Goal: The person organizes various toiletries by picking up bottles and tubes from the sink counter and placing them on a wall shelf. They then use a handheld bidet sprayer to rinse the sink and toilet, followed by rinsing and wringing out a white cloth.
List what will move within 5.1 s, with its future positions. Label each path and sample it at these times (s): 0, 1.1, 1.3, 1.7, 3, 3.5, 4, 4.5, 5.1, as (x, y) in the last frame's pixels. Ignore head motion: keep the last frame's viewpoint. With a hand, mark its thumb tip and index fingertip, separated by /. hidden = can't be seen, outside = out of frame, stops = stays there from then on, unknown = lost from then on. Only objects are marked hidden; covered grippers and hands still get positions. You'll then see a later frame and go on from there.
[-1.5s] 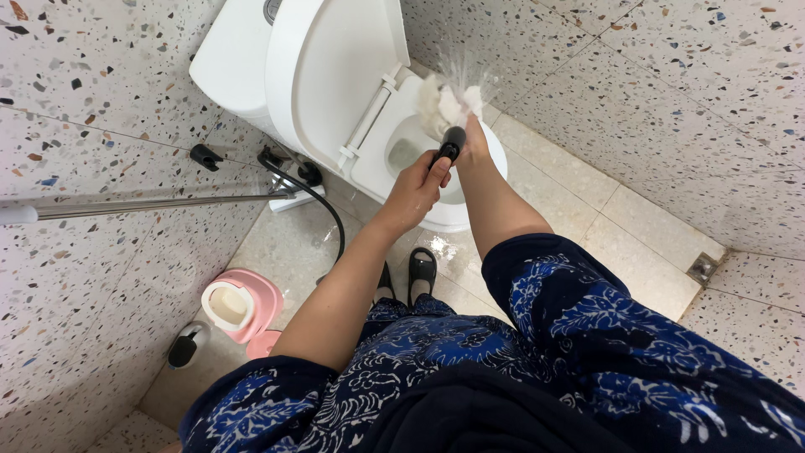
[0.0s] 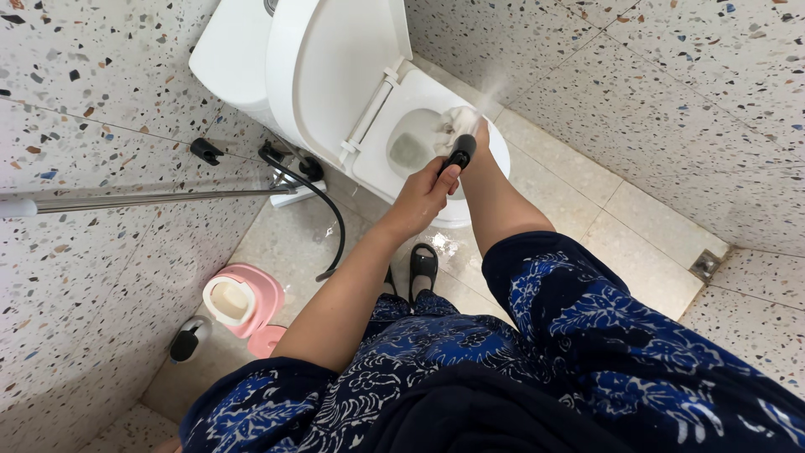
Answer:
black handheld bidet sprayer: (459, 154) (454, 163) (453, 163) (434, 171) (417, 206) (389, 197) (401, 200) (373, 195) (260, 189)
white cloth with black lettering: (458, 125) (458, 119) (460, 118) (451, 139) (445, 167) (507, 194) (510, 193) (476, 174) (445, 161)
left hand: (458, 166)/(460, 175) (452, 174)/(454, 184) (451, 175)/(452, 183) (433, 181)/(434, 190) (417, 212)/(417, 218) (387, 199)/(395, 209) (397, 203)/(405, 212) (374, 202)/(384, 208) (288, 203)/(268, 197)
right hand: (474, 101)/(448, 106) (487, 104)/(455, 106) (486, 98)/(458, 100) (462, 115)/(441, 115) (457, 143)/(439, 141) (522, 180)/(514, 179) (521, 173)/(518, 166) (494, 158)/(474, 152) (459, 134)/(442, 139)

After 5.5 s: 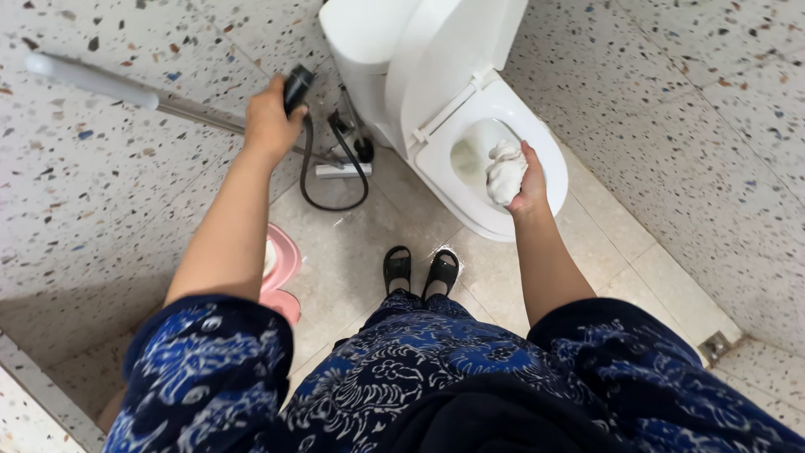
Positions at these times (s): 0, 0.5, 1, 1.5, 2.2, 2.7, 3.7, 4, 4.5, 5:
black handheld bidet sprayer: (296, 89) (264, 86) (271, 82) (273, 88) (291, 88) (283, 91) stops
white cloth with black lettering: (506, 174) (350, 143) (321, 114) (327, 123) (328, 120) (340, 122) (365, 107) (417, 79) (547, 113) (663, 243)
left hand: (303, 109)/(285, 79) (273, 97)/(254, 84) (270, 92)/(251, 77) (267, 94)/(253, 71) (274, 96)/(263, 71) (330, 96)/(342, 101) (353, 96)/(354, 82) (423, 96)/(420, 72) (542, 105)/(556, 74) (578, 159)/(597, 152)
right hand: (526, 144)/(502, 148) (342, 107)/(339, 115) (305, 83)/(311, 87) (311, 110)/(317, 114) (312, 99)/(316, 104) outside outside (420, 57)/(413, 33) (546, 122)/(584, 50) (796, 252)/(795, 232)

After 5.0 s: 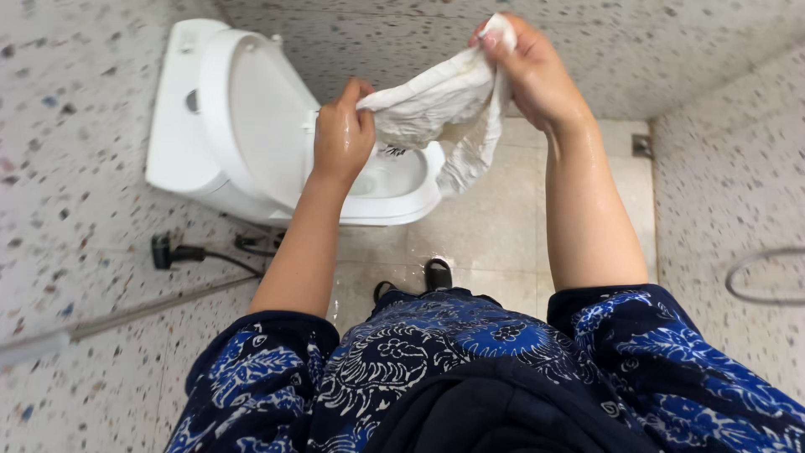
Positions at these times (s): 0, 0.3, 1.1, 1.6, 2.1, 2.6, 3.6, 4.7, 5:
white cloth with black lettering: (440, 111) (508, 126) (651, 158) (650, 176) (659, 143) (665, 131) (654, 140) (648, 112) (656, 93)
left hand: (361, 112)/(366, 99) (495, 93)/(502, 78) (622, 137)/(634, 165) (675, 178)/(674, 185) (670, 173)/(659, 174) (695, 149)/(679, 129) (671, 163)/(651, 153) (637, 38)/(649, 51) (603, 8)/(610, 29)
right hand: (474, 53)/(468, 45) (542, 103)/(553, 90) (687, 137)/(685, 126) (672, 177)/(646, 166) (657, 121)/(650, 128) (673, 107)/(655, 122) (674, 112)/(660, 126) (696, 101)/(694, 96) (725, 76)/(706, 87)

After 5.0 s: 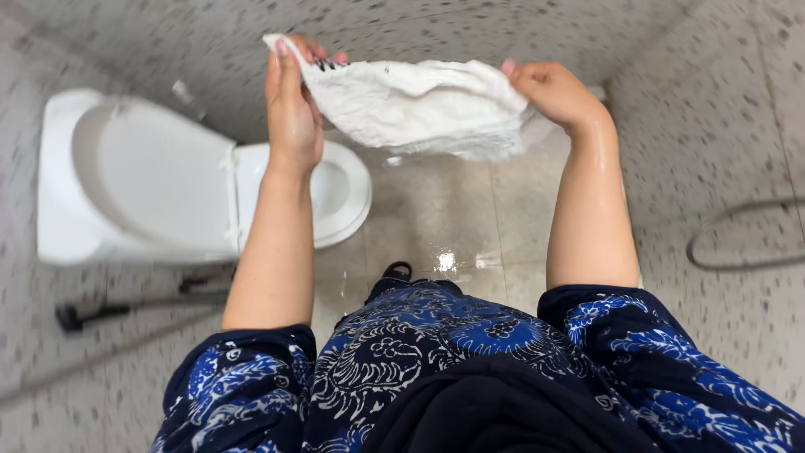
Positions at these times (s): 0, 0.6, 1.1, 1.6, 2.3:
white cloth with black lettering: (415, 107) (205, 364) outside outside outside
left hand: (274, 49)/(305, 65) (113, 373)/(72, 413) outside outside outside
right hand: (503, 70)/(500, 81) (249, 309)/(235, 277) outside outside outside

